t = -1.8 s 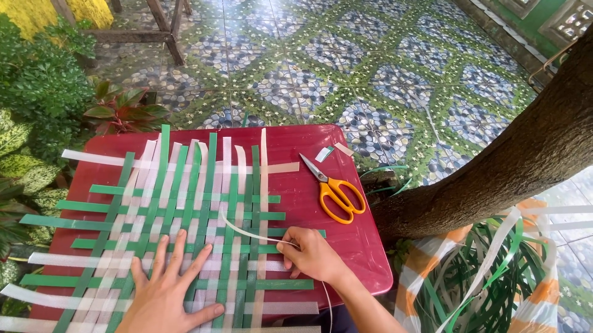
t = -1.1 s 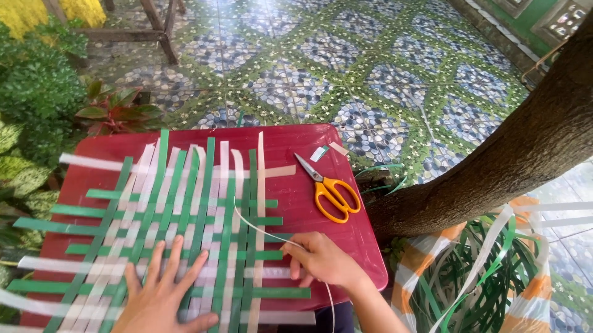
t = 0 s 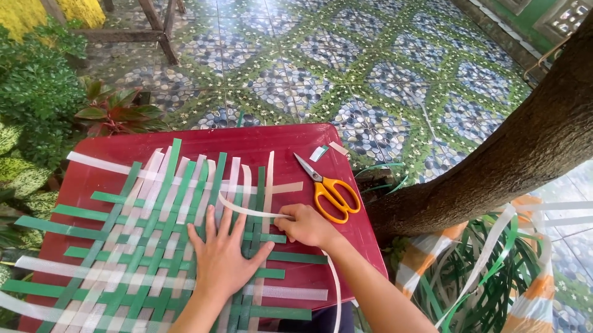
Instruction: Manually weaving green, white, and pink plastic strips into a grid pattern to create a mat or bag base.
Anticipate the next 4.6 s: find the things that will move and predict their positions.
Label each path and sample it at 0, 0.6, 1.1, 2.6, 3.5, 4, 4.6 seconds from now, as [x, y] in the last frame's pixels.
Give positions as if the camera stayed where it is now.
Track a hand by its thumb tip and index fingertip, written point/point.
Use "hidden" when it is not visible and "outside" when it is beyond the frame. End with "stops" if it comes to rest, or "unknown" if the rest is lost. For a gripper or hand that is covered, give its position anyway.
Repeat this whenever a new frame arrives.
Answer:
woven green and white strip mat: [146, 285] [143, 286] [147, 286] [152, 281] [159, 277] [152, 283] [153, 281]
loose pale plastic strip: [310, 229] [315, 230] [315, 230] [365, 181] [422, 157] [284, 214] [282, 225]
interlaced pale pink plastic strip: [185, 183] [187, 183] [180, 185] [151, 187] [160, 186] [147, 194] [148, 192]
left hand: [272, 243]/[244, 211] [273, 242]/[246, 206] [271, 239]/[241, 206] outside/[236, 281] [274, 221]/[258, 184] [266, 213]/[252, 186] [260, 206]/[235, 182]
right hand: [278, 219]/[280, 232] [284, 217]/[290, 228] [281, 217]/[282, 227] [364, 155]/[347, 161] [420, 153]/[396, 92] [266, 173]/[263, 175] [259, 190]/[264, 178]

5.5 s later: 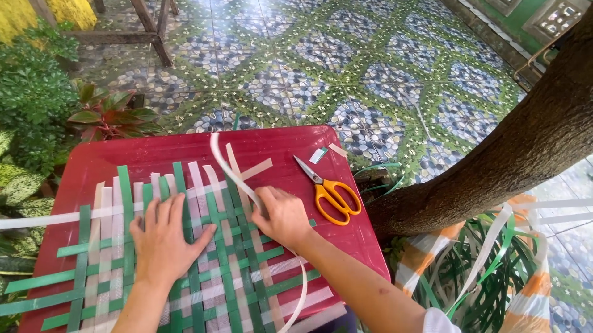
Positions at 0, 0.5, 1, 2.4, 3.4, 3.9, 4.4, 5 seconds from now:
loose pale plastic strip: [278, 231] [257, 220] [271, 226] [271, 226] [295, 214] [295, 212] [289, 219] [289, 219]
interlaced pale pink plastic strip: [134, 206] [141, 212] [145, 214] [141, 225] [141, 226] [141, 226] [142, 224] [146, 220]
left hand: [215, 227]/[183, 194] [216, 226]/[184, 200] [216, 227]/[186, 196] [218, 228]/[186, 205] [224, 234]/[217, 213] [224, 234]/[194, 206] [223, 234]/[198, 209] [230, 241]/[210, 217]
right hand: [256, 206]/[256, 199] [256, 196]/[258, 189] [263, 197]/[258, 204] [264, 200]/[262, 203] [295, 178]/[289, 179] [287, 185]/[294, 172] [241, 205]/[242, 199] [258, 205]/[265, 189]

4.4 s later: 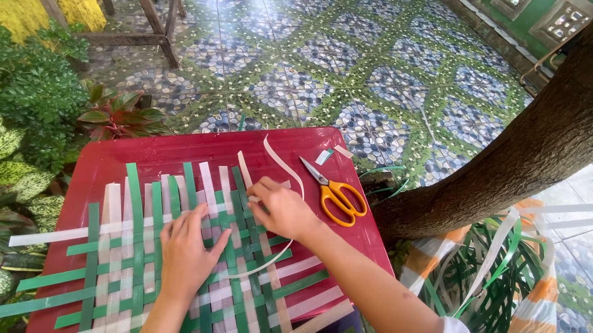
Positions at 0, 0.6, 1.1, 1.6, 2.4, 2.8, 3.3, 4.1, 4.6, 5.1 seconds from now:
woven green and white strip mat: [165, 294] [167, 288] [135, 274] [102, 263] [82, 262] [84, 263] [90, 253] [92, 248] stops
interlaced pale pink plastic strip: [153, 220] [156, 217] [180, 198] [190, 199] [212, 209] [210, 207] [220, 221] [228, 229] stops
left hand: [231, 232]/[207, 206] [239, 239]/[219, 215] [214, 265]/[218, 221] [140, 290]/[194, 257] [125, 288]/[184, 250] [230, 234]/[198, 198] [230, 257]/[208, 211] [231, 261]/[216, 215] stops
right hand: [249, 203]/[250, 197] [266, 204]/[273, 188] [282, 229]/[286, 225] [287, 258]/[295, 236] [271, 237]/[297, 258] [250, 291]/[249, 288] [273, 282]/[266, 278] [226, 199]/[219, 177] [230, 204]/[216, 190] [239, 214]/[219, 206]

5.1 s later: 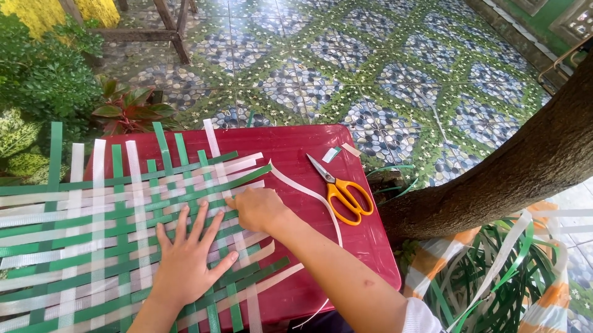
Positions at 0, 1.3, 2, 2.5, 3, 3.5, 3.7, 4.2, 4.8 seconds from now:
right hand: [246, 210]/[226, 202] [259, 225]/[231, 218] [262, 236]/[236, 236] [270, 245]/[236, 238] [275, 244]/[241, 243] [272, 254]/[243, 253] [267, 257]/[244, 252] [269, 262]/[252, 261] [267, 258]/[261, 254]

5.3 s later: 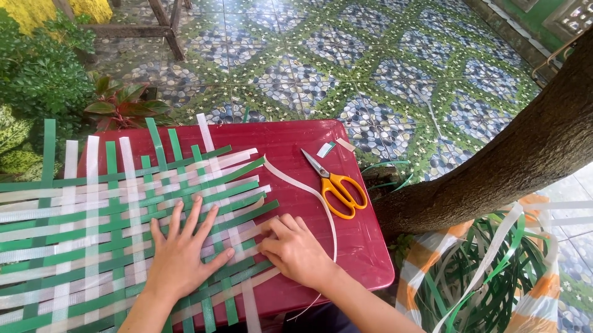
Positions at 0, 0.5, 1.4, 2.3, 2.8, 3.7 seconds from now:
left hand: [235, 252]/[217, 204] [241, 265]/[217, 204] [241, 264]/[217, 203] [239, 258]/[218, 204] [241, 267]/[217, 205] [241, 267]/[235, 258]
right hand: [260, 249]/[264, 250] [257, 261]/[263, 253] [252, 322]/[241, 311] outside/[247, 316] [265, 303]/[263, 294] [246, 304]/[256, 271]

